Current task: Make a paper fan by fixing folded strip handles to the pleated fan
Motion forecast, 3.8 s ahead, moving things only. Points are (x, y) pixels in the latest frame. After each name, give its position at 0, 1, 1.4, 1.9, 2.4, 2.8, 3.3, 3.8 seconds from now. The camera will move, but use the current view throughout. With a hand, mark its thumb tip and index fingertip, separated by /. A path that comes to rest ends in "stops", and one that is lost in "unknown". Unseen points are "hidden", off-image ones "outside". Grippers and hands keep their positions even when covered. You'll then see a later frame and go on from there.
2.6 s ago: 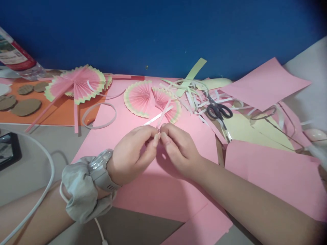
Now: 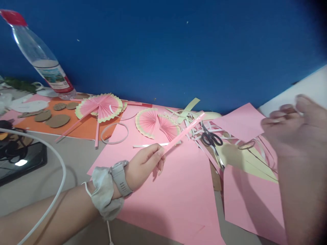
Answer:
pink folded paper strip handle: (180, 137) (177, 144) (169, 148) (162, 156) (166, 153) stops
left hand: (164, 149)/(163, 161) (155, 142)/(160, 159) (160, 150)/(160, 160) (162, 148)/(154, 162) (164, 153)/(159, 168) stops
right hand: (291, 100)/(295, 106) (162, 162)/(161, 171) (162, 168)/(169, 173) (171, 159)/(178, 171) (168, 153)/(173, 163) (168, 155)/(175, 164) (168, 154)/(175, 164) (166, 159)/(174, 164)

